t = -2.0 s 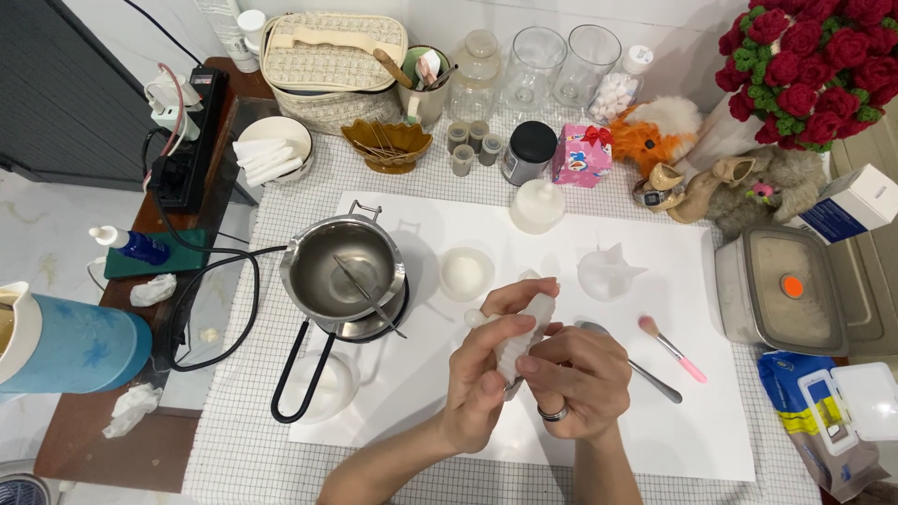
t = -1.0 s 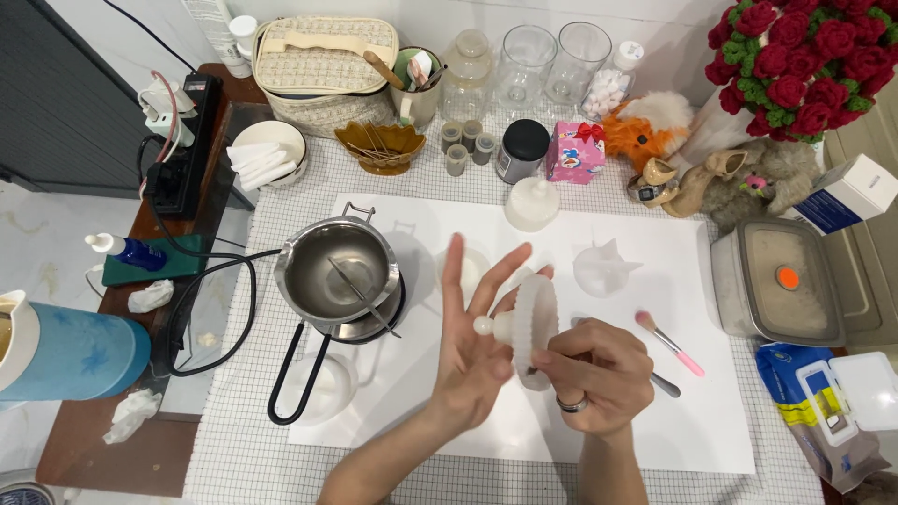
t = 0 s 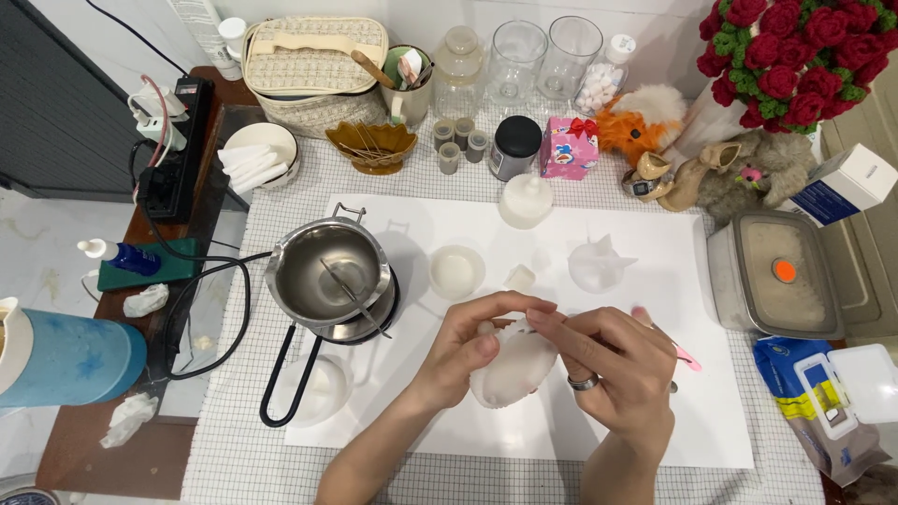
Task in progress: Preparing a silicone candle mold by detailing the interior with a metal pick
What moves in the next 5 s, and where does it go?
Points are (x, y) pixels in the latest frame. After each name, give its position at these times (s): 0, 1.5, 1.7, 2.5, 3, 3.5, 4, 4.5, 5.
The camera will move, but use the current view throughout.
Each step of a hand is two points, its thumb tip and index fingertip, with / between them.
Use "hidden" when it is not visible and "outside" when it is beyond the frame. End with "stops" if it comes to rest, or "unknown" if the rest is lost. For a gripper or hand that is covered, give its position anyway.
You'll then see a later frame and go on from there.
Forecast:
round translucent silicone mold with ribbed rim and knob: (512, 363) (512, 332) (517, 339) (493, 330) (496, 342) (494, 336) (483, 341) (484, 343) (486, 357)
thin metal pick tool: (595, 344) (616, 329) (621, 331) (619, 328) (616, 328) stops
left hand: (497, 338)/(549, 312) (516, 399)/(527, 274) (535, 413)/(532, 282) (435, 284)/(496, 279) (511, 419)/(500, 291) (506, 370)/(503, 259) (466, 334)/(522, 309) (459, 324)/(523, 315) (468, 324)/(529, 335)
right hand: (592, 325)/(543, 317) (567, 317)/(562, 316) (566, 316)/(562, 314) (575, 317)/(571, 317) (563, 319)/(562, 320) (552, 318)/(546, 312) (554, 312)/(549, 314) (553, 319)/(550, 320) (552, 322)/(548, 324)

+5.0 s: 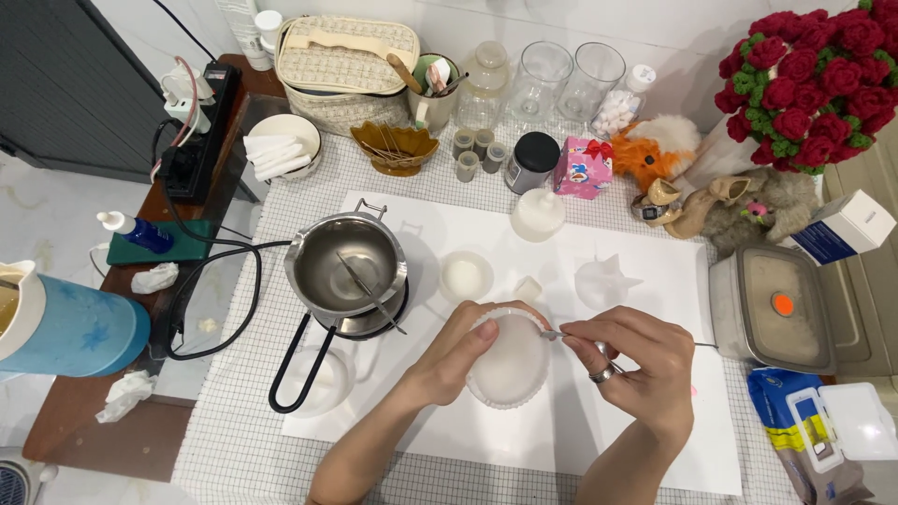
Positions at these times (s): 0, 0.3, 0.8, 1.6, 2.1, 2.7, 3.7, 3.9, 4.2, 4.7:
round translucent silicone mold with ribbed rim and knob: (508, 358) (508, 360) (516, 351) (503, 354) (516, 358) (511, 346) (515, 358) (516, 360) (527, 362) (534, 364)
thin metal pick tool: (627, 339) (631, 340) (632, 339) (639, 345) (654, 349) (640, 336) (648, 351) (650, 352) (652, 351) (636, 351)
left hand: (497, 322)/(548, 340) (498, 320)/(549, 345) (493, 316)/(546, 297) (486, 304)/(532, 314) (503, 308)/(544, 321) (498, 298)/(542, 312) (499, 307)/(544, 321) (500, 309)/(546, 326) (512, 315)/(553, 327) (523, 328)/(553, 322)
right hand: (569, 330)/(565, 332) (571, 331)/(567, 334) (571, 322)/(566, 325) (568, 332)/(565, 332) (579, 332)/(577, 334) (574, 319)/(570, 323) (578, 325)/(570, 331) (578, 328)/(572, 331) (583, 327)/(571, 320) (601, 338)/(561, 320)

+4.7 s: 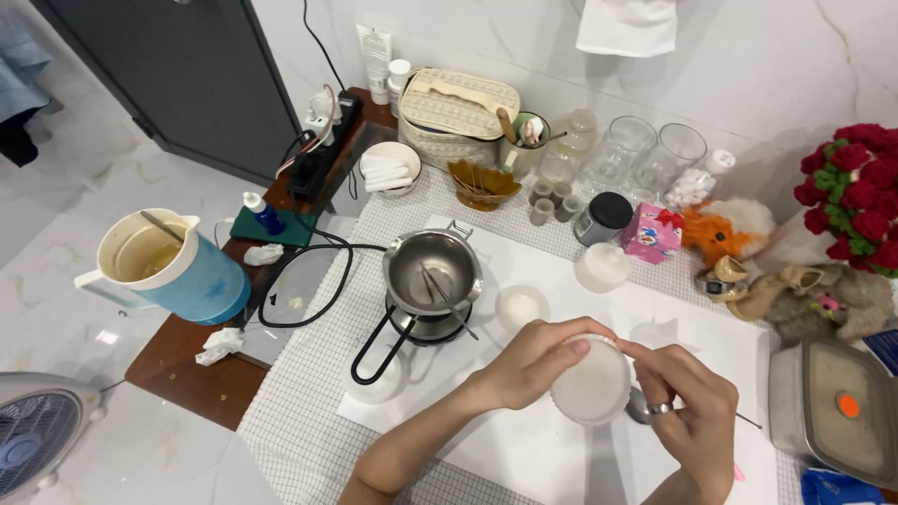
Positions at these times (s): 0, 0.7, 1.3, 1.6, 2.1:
round translucent silicone mold with ribbed rim and knob: (591, 380) (589, 391) (546, 399) (550, 409) (519, 337)
thin metal pick tool: (690, 389) (694, 402) (697, 414) hidden hidden
left hand: (587, 343)/(612, 348) (598, 365)/(620, 373) (555, 376)/(570, 372) (563, 387)/(556, 381) (531, 309)/(517, 309)
right hand: (656, 373)/(621, 347) (659, 364)/(621, 330) (629, 368)/(637, 378) (572, 403)/(588, 395) (539, 314)/(543, 318)

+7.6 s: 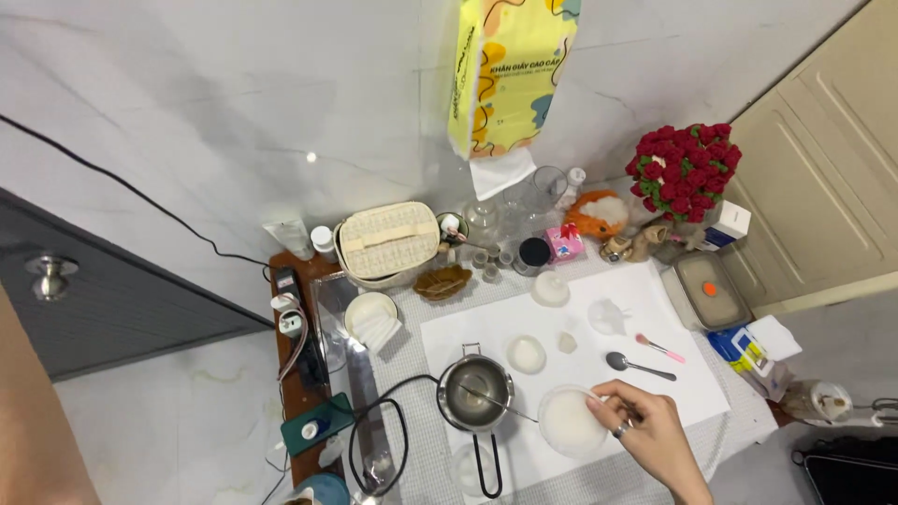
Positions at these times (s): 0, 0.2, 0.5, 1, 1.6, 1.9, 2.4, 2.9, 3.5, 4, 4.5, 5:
round translucent silicone mold with ribbed rim and knob: (572, 421) (570, 418) (599, 398) (609, 370) (646, 450) (672, 480) (643, 466) (666, 466) (664, 405) (675, 475) (666, 475) (644, 421)
thin metal pick tool: hidden hidden hidden hidden (694, 437) (725, 463) (694, 446) (718, 448) (715, 373) (736, 445) (724, 452) (693, 410)
right hand: (590, 404)/(590, 407) (585, 397)/(587, 404) (605, 378)/(607, 378) (613, 355)/(613, 357) (653, 432)/(646, 433) (679, 462)/(669, 455) (647, 447)/(637, 442) (674, 447)/(665, 441) (668, 383)/(658, 382) (687, 449)/(680, 446) (676, 455)/(674, 451) (712, 413)/(671, 383)

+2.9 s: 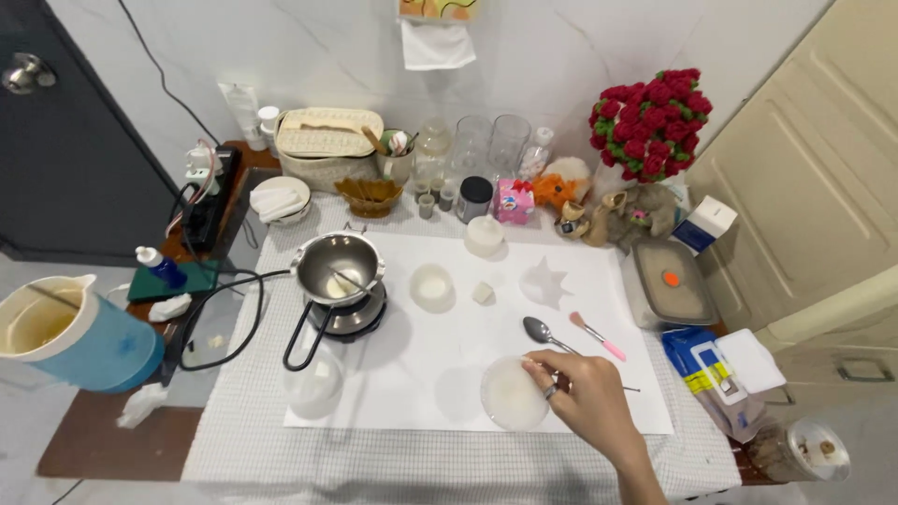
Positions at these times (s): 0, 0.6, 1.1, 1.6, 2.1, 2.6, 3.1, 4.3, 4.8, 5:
round translucent silicone mold with ribbed rim and knob: (515, 393) (519, 288) (507, 378) (490, 361) (478, 281) (454, 246) (435, 254) (443, 260) stops
thin metal pick tool: (586, 380) (590, 259) (596, 351) (571, 343) (553, 299) (538, 265) (522, 269) (535, 263) stops
left hand: outside/(517, 484) (529, 366)/(493, 265) (520, 428)/(492, 301) (496, 418)/(472, 312) (508, 316)/(458, 240) (480, 276)/(447, 203) (453, 290)/(447, 220) (461, 294)/(459, 231) (452, 290)/(459, 237) (449, 288)/(460, 238)
right hand: (528, 363)/(524, 365) (528, 257)/(522, 265) (529, 342)/(522, 337) (508, 336)/(509, 334) (556, 267)/(527, 248) (513, 252)/(508, 257) (495, 265)/(489, 275) (495, 263)/(495, 266) stops

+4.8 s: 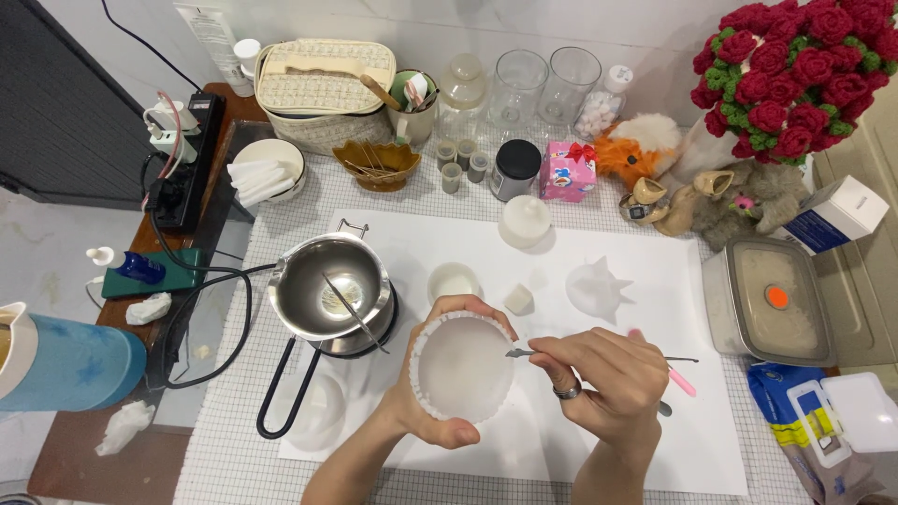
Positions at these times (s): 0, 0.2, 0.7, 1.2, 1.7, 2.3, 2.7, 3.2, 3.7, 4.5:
round translucent silicone mold with ribbed rim and knob: (462, 368) (461, 368) (462, 375) (458, 373) (465, 373) (453, 369) (452, 379) (455, 379) (460, 378) (492, 344)
thin metal pick tool: (602, 356) (601, 357) (599, 356) (595, 354) (577, 349) (575, 353) (585, 360) (585, 361) (587, 359) (604, 345)
left hand: (472, 434)/(489, 314) (466, 433)/(489, 316) (472, 442)/(490, 322) (466, 438)/(487, 322) (486, 442)/(484, 317) (399, 401)/(490, 321) (405, 364)/(491, 343) (415, 362)/(495, 343) (426, 350)/(504, 348) (522, 413)/(473, 289)
right hand: (538, 347)/(539, 347) (538, 347)/(538, 348) (558, 340)/(530, 335) (573, 371)/(519, 337) (557, 363)/(514, 331) (540, 352)/(512, 342) (568, 392)/(512, 355) (566, 382)/(512, 348) (545, 348)/(535, 357) (550, 322)/(540, 320)

